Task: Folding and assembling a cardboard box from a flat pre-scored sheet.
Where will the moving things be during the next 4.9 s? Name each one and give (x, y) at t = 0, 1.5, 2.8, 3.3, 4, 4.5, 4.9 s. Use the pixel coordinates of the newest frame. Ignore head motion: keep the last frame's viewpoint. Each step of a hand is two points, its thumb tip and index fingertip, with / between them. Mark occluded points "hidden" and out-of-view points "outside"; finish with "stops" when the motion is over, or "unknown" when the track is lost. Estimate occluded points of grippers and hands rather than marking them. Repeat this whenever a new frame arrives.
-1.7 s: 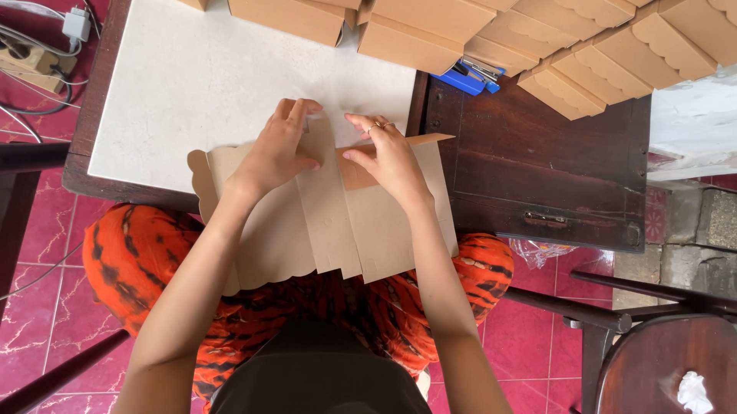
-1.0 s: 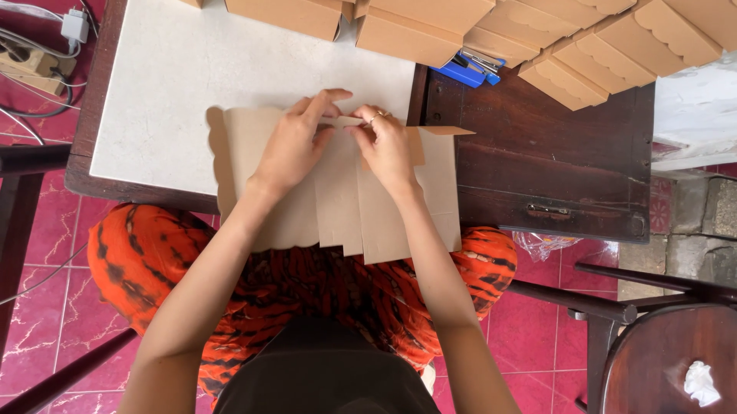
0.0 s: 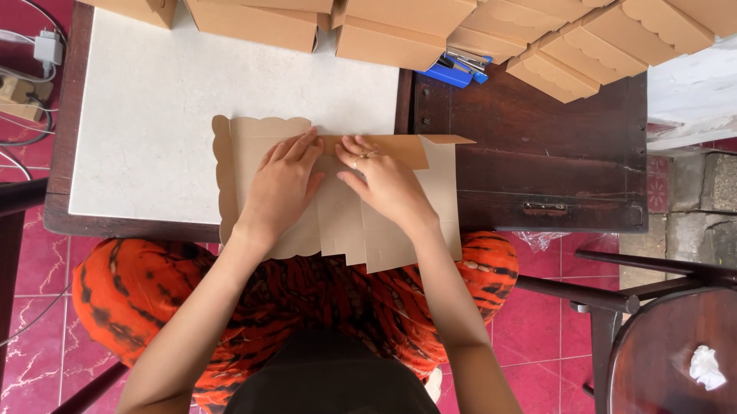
flat brown pre-scored cardboard box sheet: (342, 193) (353, 172) (374, 179) (378, 187) (394, 184) (376, 182) (398, 178)
left hand: (318, 175)/(319, 146) (336, 164)/(330, 117) (288, 168)/(285, 110) (282, 150)/(303, 114) (300, 164)/(303, 151) (291, 126)/(299, 126) (316, 168)/(307, 143)
right hand: (343, 174)/(334, 149) (341, 157)/(335, 121) (349, 139)/(348, 148) (334, 152)/(327, 114) (328, 142)/(336, 143) (327, 150)/(322, 128) (325, 171)/(322, 134)

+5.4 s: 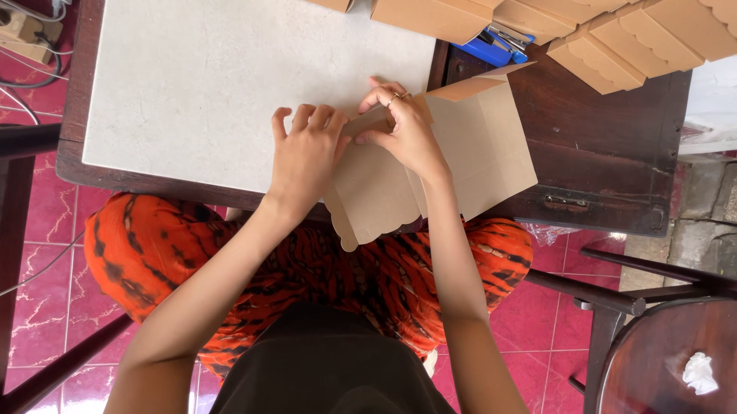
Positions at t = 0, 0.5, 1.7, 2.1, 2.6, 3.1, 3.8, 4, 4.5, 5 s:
flat brown pre-scored cardboard box sheet: (427, 159) (428, 158) (430, 159) (427, 158) (428, 158) (434, 151) (435, 147) (438, 147) (437, 146) (432, 149)
left hand: (343, 139)/(338, 123) (365, 171)/(347, 126) (343, 149)/(345, 120) (344, 138)/(351, 108) (313, 123)/(313, 80) (318, 120)/(325, 91) (338, 143)/(340, 113) (334, 139)/(339, 111) (357, 145)/(350, 107) (354, 105)/(359, 74)
right hand: (349, 142)/(363, 114) (355, 137)/(355, 128) (380, 156)/(356, 111) (389, 150)/(365, 97) (390, 141)/(364, 98) (389, 135)/(364, 97) (375, 139)/(345, 102) (373, 138)/(343, 104) (367, 136)/(348, 93) (342, 181)/(356, 108)

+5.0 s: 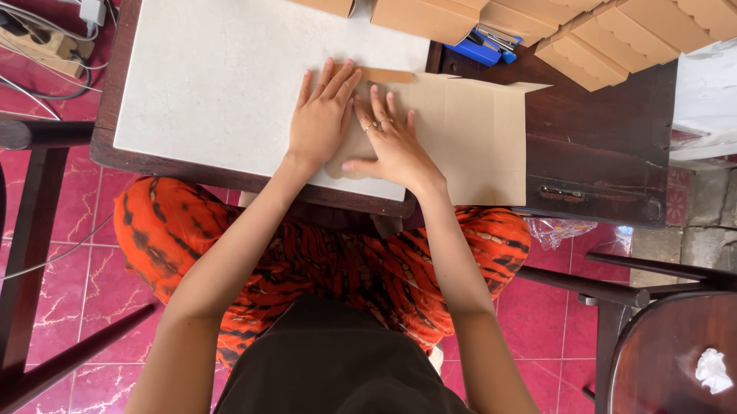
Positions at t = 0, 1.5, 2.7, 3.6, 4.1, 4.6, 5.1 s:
left hand: (354, 98)/(358, 70) (346, 182)/(356, 98) (332, 149)/(340, 84) (331, 147)/(338, 82) (334, 161)/(341, 84) (334, 165)/(340, 78) (334, 164)/(352, 108)
right hand: (343, 166)/(355, 99) (349, 187)/(351, 99) (330, 155)/(338, 94) (329, 151)/(352, 78) (337, 158)/(345, 82) (334, 158)/(354, 90) (330, 163)/(355, 87)

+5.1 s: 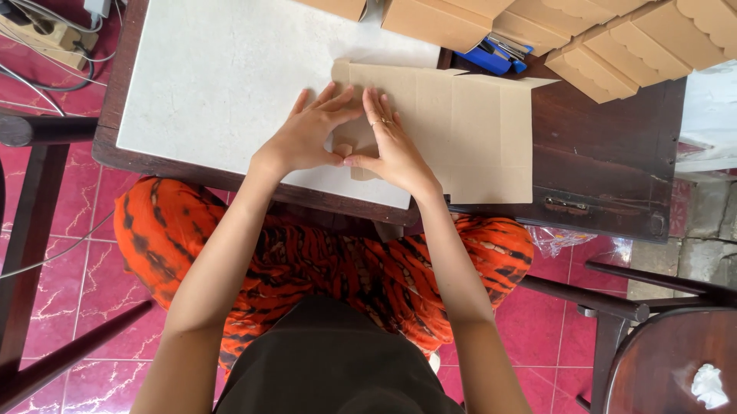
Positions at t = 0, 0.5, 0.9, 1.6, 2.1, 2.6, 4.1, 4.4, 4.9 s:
left hand: (342, 168)/(362, 112) (343, 153)/(338, 146) (336, 136)/(330, 136) (359, 170)/(375, 134) (364, 160)/(372, 141) (364, 160)/(366, 143) (362, 145)/(363, 148) (360, 149)/(357, 153) (360, 134)/(357, 140)
right hand: (338, 167)/(365, 91) (349, 191)/(354, 105) (375, 177)/(367, 112) (389, 169)/(371, 128) (387, 162)/(371, 142) (383, 165)/(373, 141) (394, 156)/(370, 137) (385, 160)/(373, 137) (405, 157)/(383, 134)

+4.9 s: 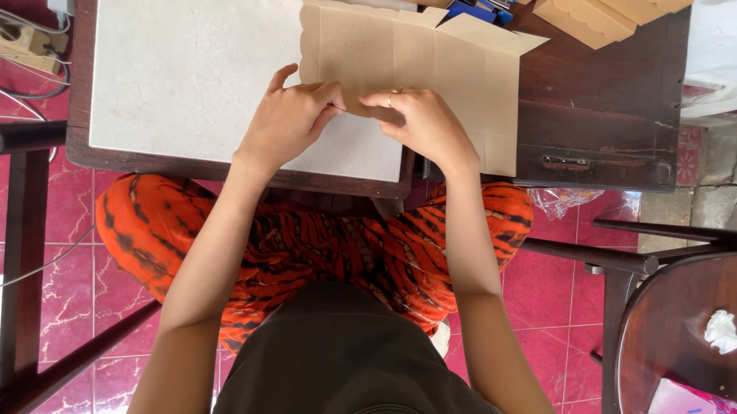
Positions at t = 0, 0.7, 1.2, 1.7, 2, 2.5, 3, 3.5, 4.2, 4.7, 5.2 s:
flat brown pre-scored cardboard box sheet: (410, 84) (403, 88) (400, 87) (400, 88) (399, 88) (393, 79) (391, 81) (389, 85) stops
left hand: (335, 102)/(334, 109) (329, 123)/(330, 124) (339, 133)/(349, 121) (341, 132)/(351, 121) (348, 119)/(341, 124) (345, 123)/(339, 124) (346, 109)/(335, 104) (340, 108)/(323, 64) (334, 124)/(332, 56) (321, 126)/(320, 44) (331, 125)/(330, 45)
right hand: (386, 122)/(361, 100) (375, 136)/(359, 111) (371, 139)/(356, 117) (370, 140)/(356, 117) (369, 125)/(363, 129) (367, 121)/(368, 126) (359, 108)/(366, 118) (347, 112)/(365, 117) (342, 130)/(351, 110) (341, 130)/(352, 106) (340, 127)/(353, 105)

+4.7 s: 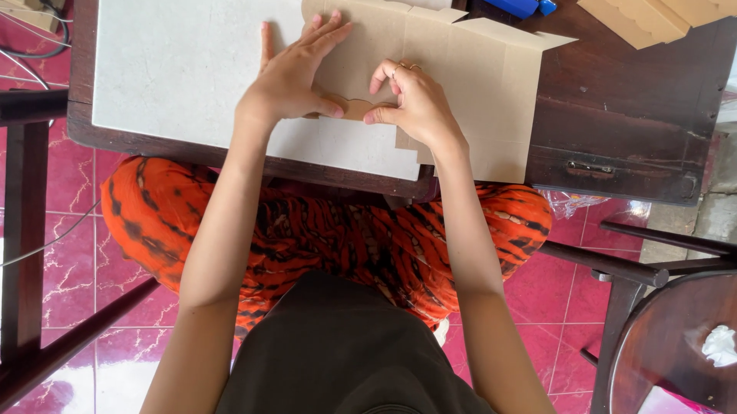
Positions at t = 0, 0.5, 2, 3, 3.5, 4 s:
flat brown pre-scored cardboard box sheet: (419, 85) (421, 82) (386, 71) (367, 68) stops
left hand: (342, 118)/(348, 26) (352, 116)/(358, 28) (337, 82)/(332, 99) (353, 113)/(336, 96) (351, 105)/(336, 95) (351, 107)/(335, 93)
right hand: (363, 123)/(377, 98) (362, 119)/(378, 96) (393, 140)/(376, 100) (368, 108)/(371, 109) (363, 103)/(364, 96) (361, 103)/(365, 92)

